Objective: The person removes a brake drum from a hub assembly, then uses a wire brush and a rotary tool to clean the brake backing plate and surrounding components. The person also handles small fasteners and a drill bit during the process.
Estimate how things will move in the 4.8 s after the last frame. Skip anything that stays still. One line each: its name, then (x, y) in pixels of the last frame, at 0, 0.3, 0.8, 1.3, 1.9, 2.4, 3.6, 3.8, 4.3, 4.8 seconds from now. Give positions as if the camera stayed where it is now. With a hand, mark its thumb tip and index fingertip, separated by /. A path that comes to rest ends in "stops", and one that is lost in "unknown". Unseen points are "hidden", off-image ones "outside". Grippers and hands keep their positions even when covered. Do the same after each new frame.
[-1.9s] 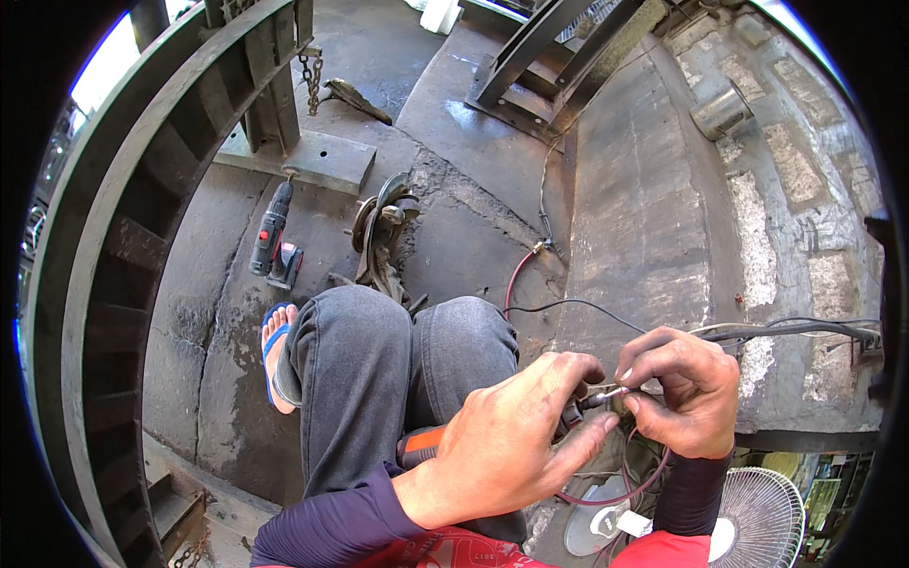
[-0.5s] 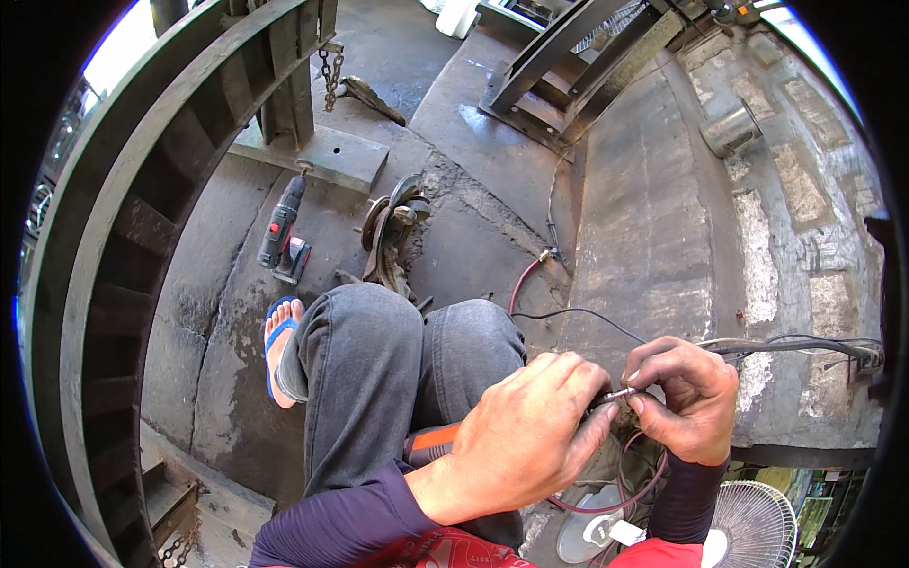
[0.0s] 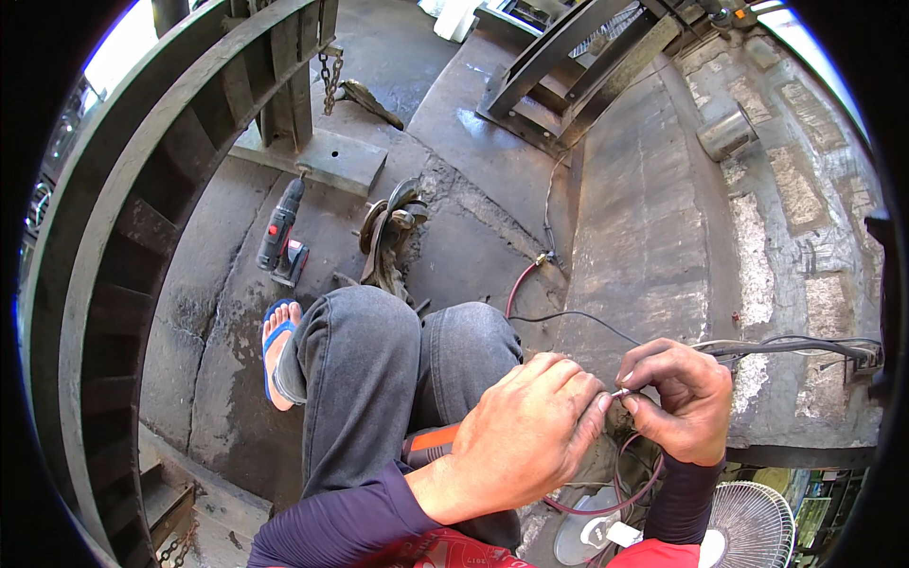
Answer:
gray corded rotary tool: (443, 442) (442, 442) (443, 442) (443, 442) (443, 442) (443, 443) (399, 376) stops
left hand: (611, 413)/(596, 386) (605, 410)/(589, 391) (609, 410)/(596, 380) (607, 407)/(591, 384) (605, 410)/(593, 386) (607, 410)/(595, 389) (347, 287)/(372, 278) (350, 288)/(376, 286) (353, 290)/(377, 291) (353, 290)/(384, 288)

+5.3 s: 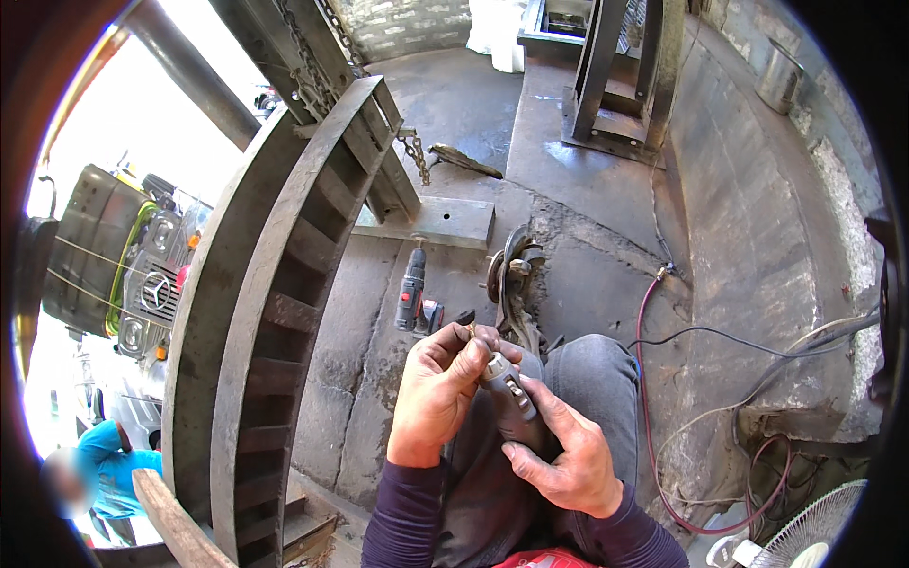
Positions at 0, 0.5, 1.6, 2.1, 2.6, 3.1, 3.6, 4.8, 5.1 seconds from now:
gray corded rotary tool: (516, 405) (514, 405) (520, 409) (522, 418) (564, 399) (631, 276) (588, 265) (563, 250) (554, 254)
left hand: (472, 342)/(496, 337) (468, 342)/(494, 340) (477, 351)/(498, 343) (494, 358)/(507, 352) (500, 254)/(531, 262) (481, 340)/(466, 316) (464, 404)/(452, 387) (504, 403)/(499, 372) (505, 404)/(499, 373)
right hand: (510, 451)/(526, 377) (507, 453)/(527, 377) (518, 415)/(520, 383) (512, 399)/(516, 398) (577, 398)/(546, 355) (606, 252)/(613, 257) (578, 265)/(587, 265) (556, 255)/(565, 251) (546, 260)/(554, 257)

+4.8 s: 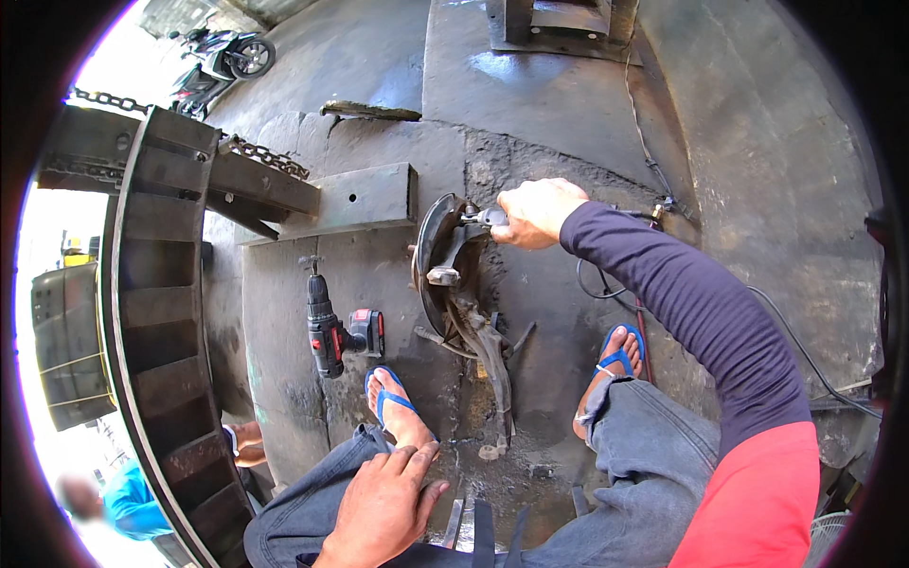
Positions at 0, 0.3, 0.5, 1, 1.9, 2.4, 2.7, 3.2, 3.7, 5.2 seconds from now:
gray corded rotary tool: (511, 217) (500, 225) (501, 228) (511, 211) (523, 191) (515, 209) (504, 224) (510, 224) (515, 216) (516, 214)
right hand: (501, 231)/(516, 215) (488, 238)/(503, 225) (488, 244)/(501, 229) (492, 229)/(507, 215) (495, 214)/(502, 203) (490, 231)/(493, 221) (480, 245)/(484, 239) (481, 249)/(488, 241) (483, 256)/(488, 228) (482, 248)/(494, 225)

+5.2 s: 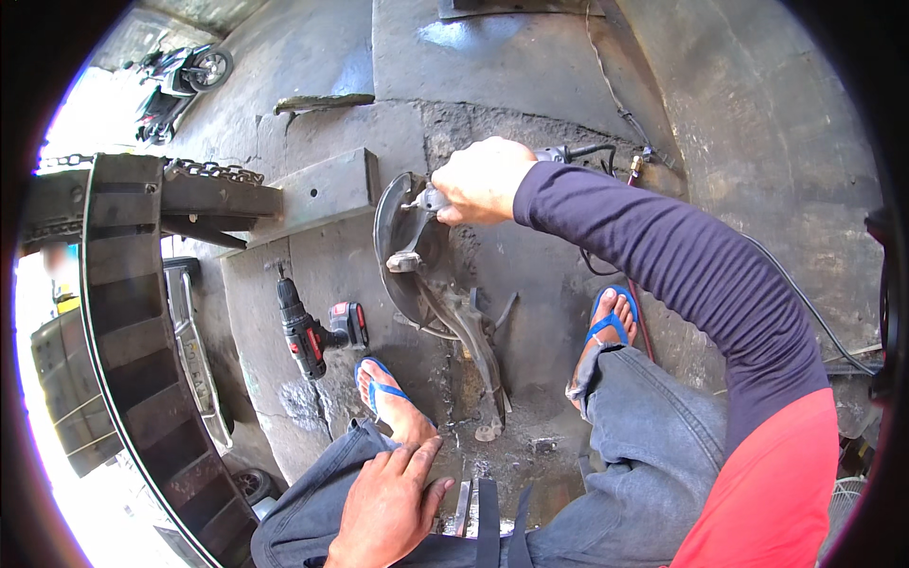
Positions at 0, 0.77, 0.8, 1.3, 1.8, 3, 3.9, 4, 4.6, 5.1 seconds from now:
gray corded rotary tool: (476, 185) (470, 184) (466, 191) (468, 177) (512, 191) (441, 214) (436, 200) (441, 200) (423, 200) (433, 200)
steering knuckle with brake backing plate: (422, 271) (422, 271) (422, 271) (422, 271) (423, 268) (404, 257) stops
left hand: (450, 486)/(434, 442) (449, 484)/(433, 441) (449, 485)/(433, 441) (446, 478)/(432, 438) (502, 356)/(475, 362) (490, 355)/(478, 363) stops
right hand: (443, 225)/(455, 199) (444, 213)/(452, 194) (445, 212)/(453, 194) (446, 197)/(458, 178) (482, 205)/(492, 176) (424, 225)/(426, 204) (421, 207)/(426, 193) (421, 207)/(428, 194) (413, 207)/(414, 188) (419, 207)/(420, 197)

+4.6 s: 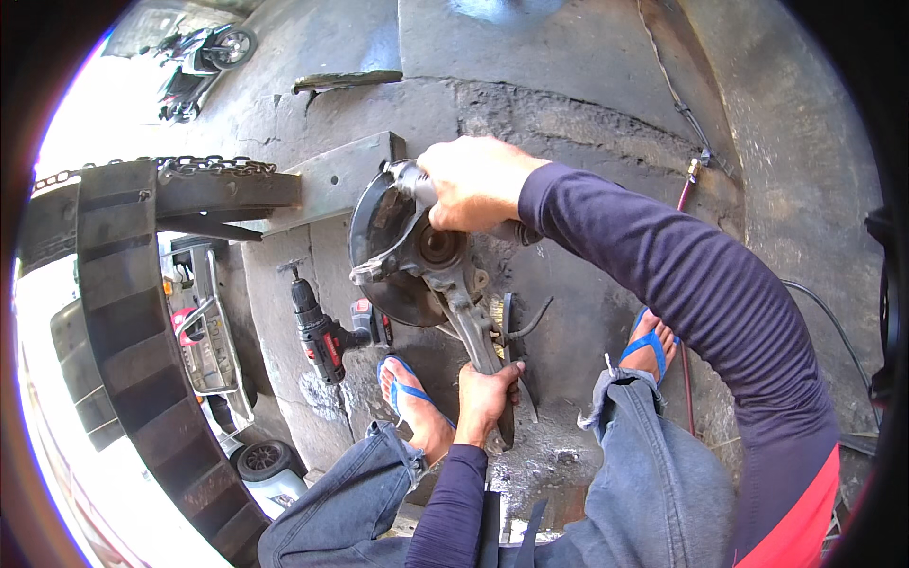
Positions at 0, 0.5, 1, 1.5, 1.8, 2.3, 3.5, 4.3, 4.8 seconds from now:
gray corded rotary tool: (454, 199) (466, 199) (467, 210) (503, 155) (580, 155) (614, 284) (530, 270) (505, 173) (525, 240)
steering knuckle with brake backing plate: (429, 263) (429, 264) (428, 264) (426, 261) (446, 274) (469, 289) (466, 300) (465, 300) (455, 304)
left hand: (521, 363)/(508, 371) (522, 362)/(510, 371) (522, 362)/(511, 373) (499, 377)/(487, 384) (456, 413)/(440, 412) (423, 430)/(405, 417) (431, 429)/(416, 411) (433, 423)/(416, 406) (439, 427)/(417, 407)
right hand: (443, 209)/(444, 183) (449, 208)/(451, 194) (456, 214)/(461, 200) (479, 172)/(490, 135) (575, 185)/(572, 135) (638, 324)/(624, 251) (549, 294)/(524, 262) (502, 234)/(505, 229) (549, 250)/(527, 235)

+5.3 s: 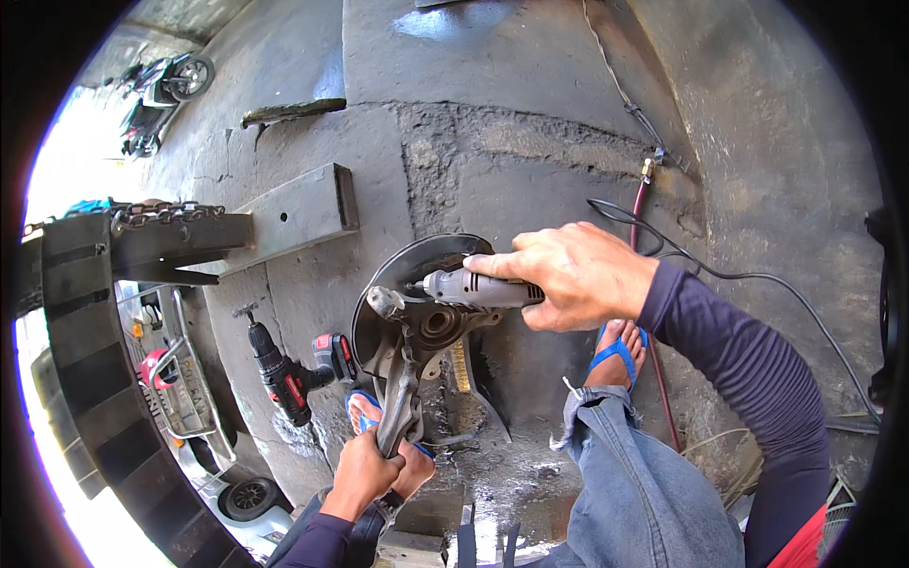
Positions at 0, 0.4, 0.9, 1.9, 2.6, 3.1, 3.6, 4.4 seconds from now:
gray corded rotary tool: (490, 290) (489, 289) (543, 308) (436, 349) (426, 346) (430, 355) (421, 349) (514, 297)
steering knuckle with brake backing plate: (423, 329) (422, 328) (432, 322) (418, 347) (423, 344) (425, 340) (425, 339) (435, 331)
left hand: (398, 455)/(384, 440) (397, 456)/(382, 440) (411, 452)/(391, 435) (428, 431)/(427, 410) stops
right hand: (536, 308)/(481, 265) (535, 322)/(485, 257) (580, 347)/(544, 265) (447, 369)/(447, 331) (452, 367)/(440, 337) (462, 372)/(426, 324) (456, 380)/(423, 325) (542, 344)/(528, 254)

